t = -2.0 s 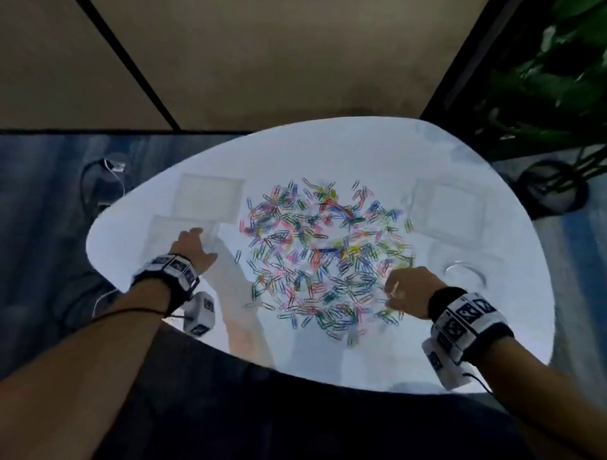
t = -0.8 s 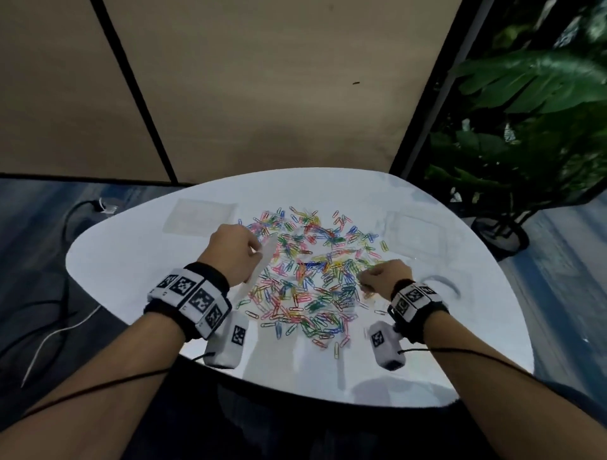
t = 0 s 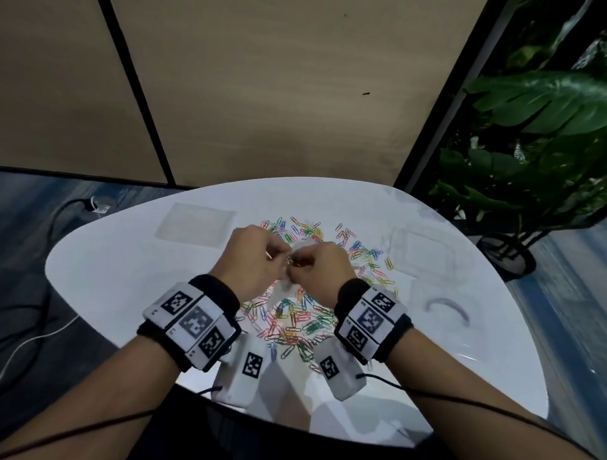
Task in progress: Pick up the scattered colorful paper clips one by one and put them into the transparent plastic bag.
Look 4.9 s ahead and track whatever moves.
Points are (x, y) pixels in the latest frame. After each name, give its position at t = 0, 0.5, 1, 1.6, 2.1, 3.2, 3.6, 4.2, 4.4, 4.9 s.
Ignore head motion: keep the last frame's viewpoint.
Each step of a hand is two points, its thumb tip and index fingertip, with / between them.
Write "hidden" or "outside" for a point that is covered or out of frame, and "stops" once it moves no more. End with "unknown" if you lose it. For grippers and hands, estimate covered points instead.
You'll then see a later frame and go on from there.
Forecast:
transparent plastic bag: (282, 287) (304, 282) (260, 260) (259, 286) (286, 295) (249, 273) (250, 276) (266, 305) (269, 307) (275, 302)
pinch of colorful paper clips: hidden hidden hidden hidden hidden hidden (318, 315) (281, 266) (286, 270) hidden
left hand: (280, 253)/(290, 250) (289, 254)/(295, 252) (245, 236)/(255, 237) (255, 257)/(264, 257) (281, 261)/(294, 268) (236, 245)/(252, 241) (241, 248)/(253, 239) (269, 261)/(281, 259) (273, 264)/(284, 273) (269, 259)/(283, 259)
right hand: (291, 268)/(286, 266) (327, 278)/(301, 270) (345, 367)/(353, 312) (345, 300)/(345, 301) (292, 271)/(291, 265) (332, 349)/(316, 307) (322, 311)/(321, 316) (280, 276)/(277, 275) (282, 286)/(274, 280) (297, 279)/(273, 280)

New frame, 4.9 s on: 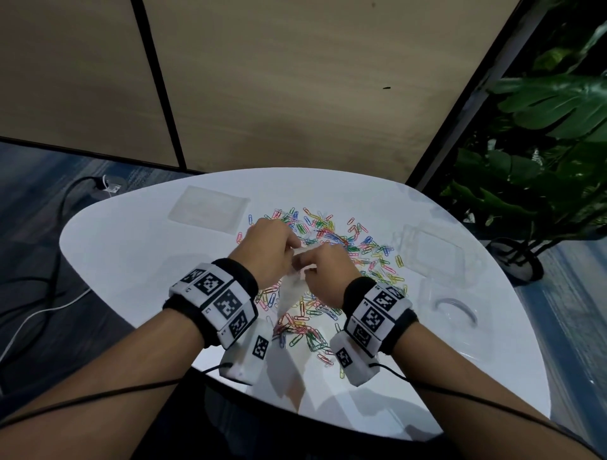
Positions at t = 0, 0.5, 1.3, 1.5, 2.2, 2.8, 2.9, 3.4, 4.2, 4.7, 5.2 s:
transparent plastic bag: (291, 288) (265, 254) (271, 267) (271, 278) (277, 273) (270, 273) (269, 272) (271, 274) (269, 291) (268, 291) (275, 290)
pinch of colorful paper clips: hidden hidden (314, 262) (289, 250) hidden hidden hidden hidden hidden hidden hidden
pinch of colorful paper clips: hidden hidden hidden hidden hidden hidden hidden (314, 317) (287, 258) (285, 259) hidden
left hand: (287, 246)/(300, 246) (252, 227)/(267, 225) (263, 241)/(274, 237) (272, 245)/(285, 245) (269, 246)/(282, 245) (262, 245)/(274, 239) (262, 244)/(275, 239) (264, 244)/(277, 240) (272, 254)/(277, 271) (270, 254)/(275, 270) (267, 251)/(279, 248)
right hand: (313, 268)/(289, 267) (312, 331)/(315, 292) (318, 263)/(316, 257) (295, 254)/(291, 248) (305, 262)/(295, 258) (315, 350)/(323, 317) (312, 337)/(321, 303) (329, 312)/(320, 316) (288, 268)/(288, 261) (286, 272)/(282, 263) (294, 269)/(279, 259)

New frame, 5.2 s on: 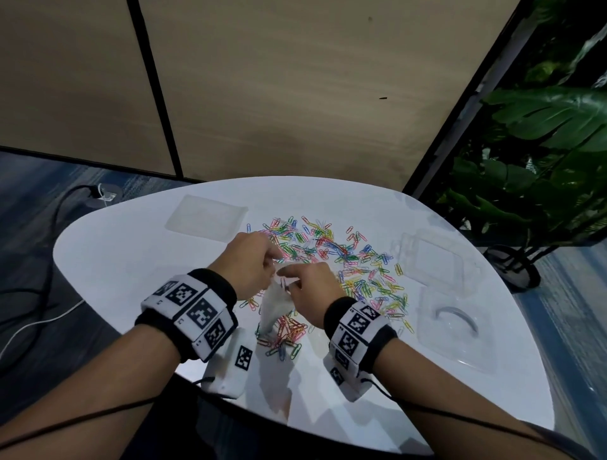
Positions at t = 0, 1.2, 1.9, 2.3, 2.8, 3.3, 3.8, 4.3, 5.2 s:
transparent plastic bag: (275, 302) (228, 284) (204, 275) (173, 269) (191, 279) (200, 278) (194, 302) (199, 278) (208, 281)
left hand: (267, 261)/(279, 259) (214, 268)/(230, 264) (182, 258)/(202, 264) (149, 248)/(170, 244) (171, 260)/(190, 257) (182, 263)/(203, 262) (190, 263)/(209, 262) (176, 258)/(193, 255) (192, 265)/(206, 255)
right hand: (294, 280)/(278, 269) (298, 311)/(300, 312) (237, 247)/(226, 246) (213, 310)/(221, 283) (268, 328)/(254, 318) (259, 252)/(258, 243) (217, 274)/(208, 264) (232, 294)/(229, 286) (286, 328)/(277, 330)

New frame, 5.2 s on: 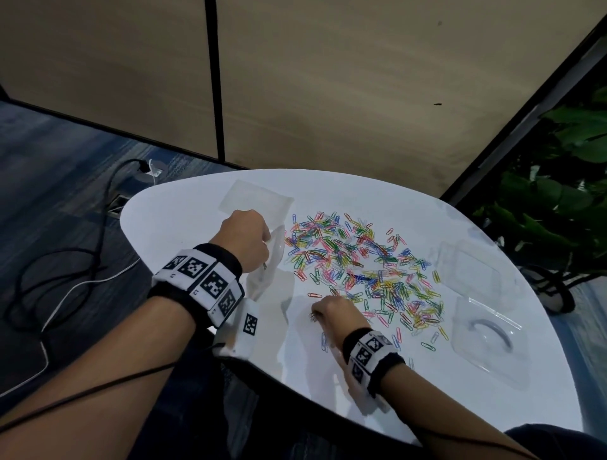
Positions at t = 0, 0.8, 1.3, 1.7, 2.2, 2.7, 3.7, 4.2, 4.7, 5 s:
transparent plastic bag: (268, 263) (270, 285) (275, 263) (278, 266) (283, 272) (289, 287) (292, 275) (295, 278) stops
pinch of colorful paper clips: (316, 314) (287, 253) hidden hidden hidden hidden hidden hidden hidden hidden
pinch of colorful paper clips: hidden hidden hidden hidden (363, 304) (313, 266) hidden hidden hidden hidden
left hand: (256, 246)/(267, 239) (277, 251)/(286, 246) (259, 243)/(272, 240) (268, 243)/(279, 236) (274, 248)/(286, 240) (291, 255)/(302, 255) (283, 253)/(294, 251) (285, 255)/(299, 254) (289, 252)/(299, 247) (289, 254)/(302, 251)
right hand: (326, 317)/(317, 318) (282, 267)/(281, 257) (322, 258)/(304, 256) (330, 332)/(323, 303) (361, 304)/(357, 308) (312, 261)/(309, 260) (347, 352)/(328, 335) (359, 308)/(340, 278) (372, 284)/(368, 282) (340, 258)/(339, 252)

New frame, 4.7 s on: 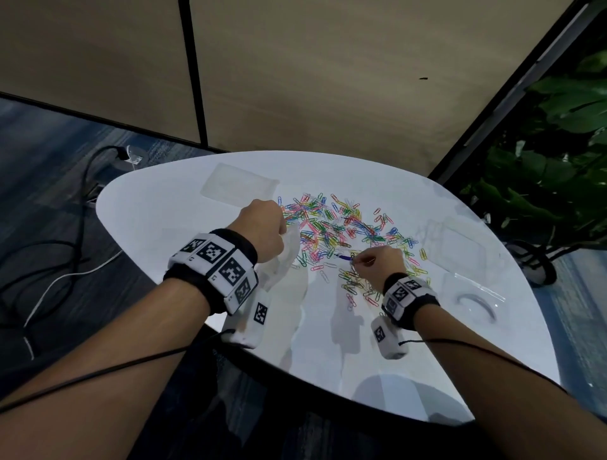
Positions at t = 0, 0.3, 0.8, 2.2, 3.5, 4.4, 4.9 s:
transparent plastic bag: (281, 258) (282, 262) (276, 277) (304, 271) (312, 266) stops
left hand: (272, 234)/(283, 228) (272, 236)/(286, 233) (277, 243)/(288, 235) (300, 243)/(312, 238) (298, 240)/(313, 241) (307, 238)/(320, 243) (304, 238)/(318, 242)
right hand: (359, 263)/(355, 262) (324, 237)/(323, 232) (297, 256)/(278, 254) (356, 251)/(354, 245) (370, 304)/(379, 278) (347, 242)/(344, 240) (344, 239)/(336, 230)

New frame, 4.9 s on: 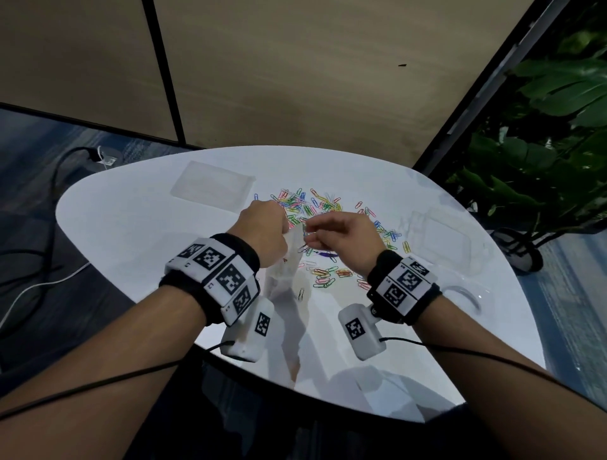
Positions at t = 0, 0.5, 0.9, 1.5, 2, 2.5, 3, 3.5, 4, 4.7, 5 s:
transparent plastic bag: (285, 267) (280, 265) (279, 267) (279, 280) (279, 266) (281, 268) (289, 267) (304, 282) (310, 269) (308, 267) (319, 273)
left hand: (273, 238)/(288, 241) (267, 235)/(276, 238) (265, 234)/(277, 238) (278, 239)/(286, 236) (264, 238)/(279, 241) (267, 239)/(282, 245) (278, 239)/(295, 243) (309, 247)/(320, 250) (301, 242)/(315, 240) (302, 240)/(308, 246) (318, 246)/(330, 247)
right hand: (317, 237)/(308, 227) (305, 289)/(308, 261) (332, 290)/(325, 288) (294, 253)/(285, 248) (326, 284)/(306, 283) (373, 289)/(355, 259) (378, 258)/(377, 252) (323, 261)/(314, 252) (376, 289)/(380, 273) (374, 273)/(371, 278) (343, 245)/(339, 247)

